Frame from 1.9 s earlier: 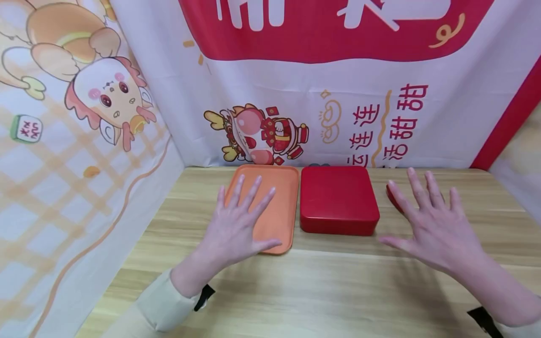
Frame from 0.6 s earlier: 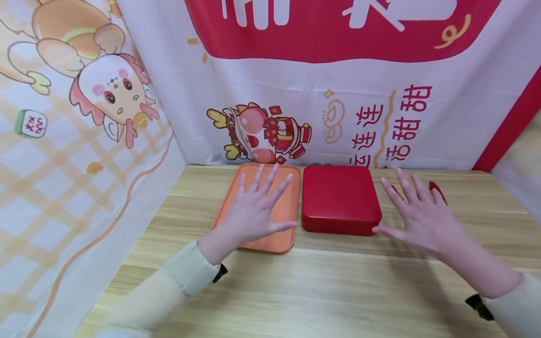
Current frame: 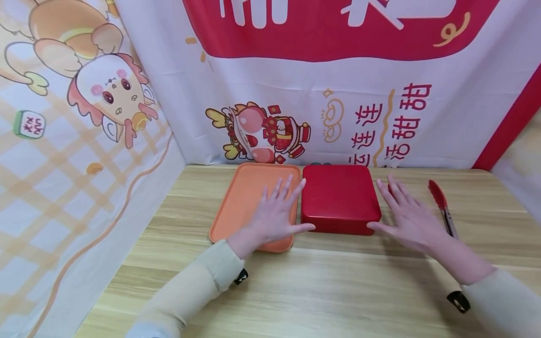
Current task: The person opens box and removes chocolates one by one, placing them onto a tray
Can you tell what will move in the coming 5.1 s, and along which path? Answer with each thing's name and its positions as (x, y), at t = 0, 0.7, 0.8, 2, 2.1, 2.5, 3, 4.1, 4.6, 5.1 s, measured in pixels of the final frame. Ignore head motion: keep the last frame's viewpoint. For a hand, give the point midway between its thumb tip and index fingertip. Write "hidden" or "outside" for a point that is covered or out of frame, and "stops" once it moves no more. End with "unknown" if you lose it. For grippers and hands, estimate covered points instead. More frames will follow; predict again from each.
right hand: (369, 203) (366, 204) (365, 205) (361, 203) (361, 203) (359, 202) (359, 201) (358, 198) (358, 197) (361, 192)

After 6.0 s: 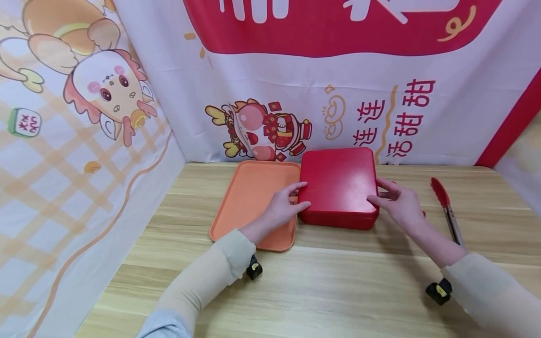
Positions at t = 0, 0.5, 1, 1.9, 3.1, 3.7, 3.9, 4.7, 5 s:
red square box lid: (338, 181) (345, 184) (351, 199) (352, 246) (350, 270) stops
left hand: (305, 192) (302, 186) (305, 197) (303, 234) (303, 256) (303, 255) (302, 257) (301, 253) (301, 243)
right hand: (366, 185) (376, 181) (384, 192) (387, 236) (380, 262) (378, 261) (377, 261) (378, 251) (383, 243)

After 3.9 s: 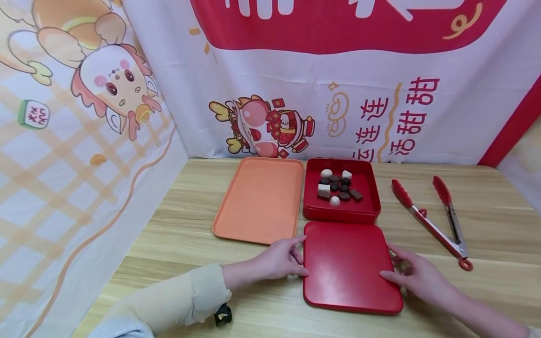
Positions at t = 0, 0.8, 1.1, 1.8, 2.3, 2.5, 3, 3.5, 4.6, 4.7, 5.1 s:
red-tipped metal tongs: (438, 218) (438, 218) (438, 218) (438, 218) (438, 218) (438, 218) (438, 218) (436, 216) (447, 208) (451, 205) (451, 194)
left hand: (304, 253) (302, 248) (303, 239) (300, 197) (304, 189) (306, 192) stops
right hand: (378, 258) (379, 248) (385, 240) (405, 210) (422, 200) (434, 203) (436, 210) (427, 213) (439, 211) (443, 207) (439, 195)

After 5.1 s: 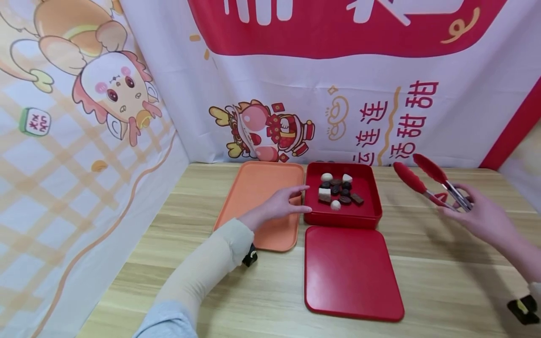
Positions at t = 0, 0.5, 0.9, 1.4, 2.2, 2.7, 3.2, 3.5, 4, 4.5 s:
red-tipped metal tongs: (450, 199) (439, 185) (428, 176) (408, 175) (383, 190) (380, 194) (378, 195) (379, 196) (384, 189) (383, 178)
round white chocolate: (336, 205) (336, 205) (336, 205) (336, 205) (336, 205) (336, 205) (336, 207) (336, 207) (338, 198) (334, 186)
right hand: (440, 197) (426, 182) (418, 178) (400, 176) (376, 194) (373, 196) (372, 198) (373, 198) (377, 191) (377, 180)

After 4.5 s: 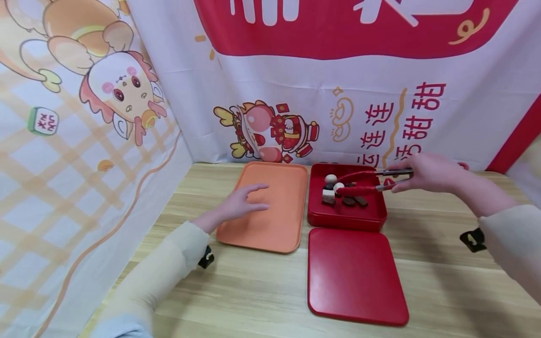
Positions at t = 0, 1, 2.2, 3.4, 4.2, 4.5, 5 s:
red-tipped metal tongs: (389, 180) (347, 167) (290, 169) (292, 164) (335, 163) (359, 167) (383, 186)
round white chocolate: (338, 188) (303, 175) (257, 174) stops
left hand: (265, 196) (229, 209) (228, 214) stops
right hand: (382, 183) (342, 167) (285, 168) (287, 162) (333, 163) (357, 167) (378, 188)

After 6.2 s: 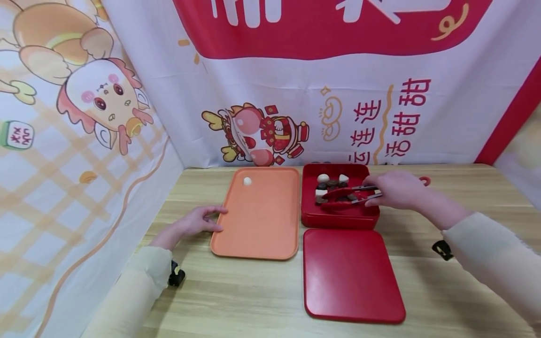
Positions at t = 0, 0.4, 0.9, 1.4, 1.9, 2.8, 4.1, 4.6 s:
red-tipped metal tongs: (363, 194) (363, 195) (365, 193) (373, 183) (381, 168) (350, 165) (300, 171) (295, 172)
rectangular brown chocolate: (321, 200) (321, 201) (322, 198) (326, 187) (327, 173) (303, 172) (265, 178) (263, 177)
right hand: (361, 197) (361, 197) (363, 196) (373, 187) (375, 172) (348, 166) (295, 171) (292, 172)

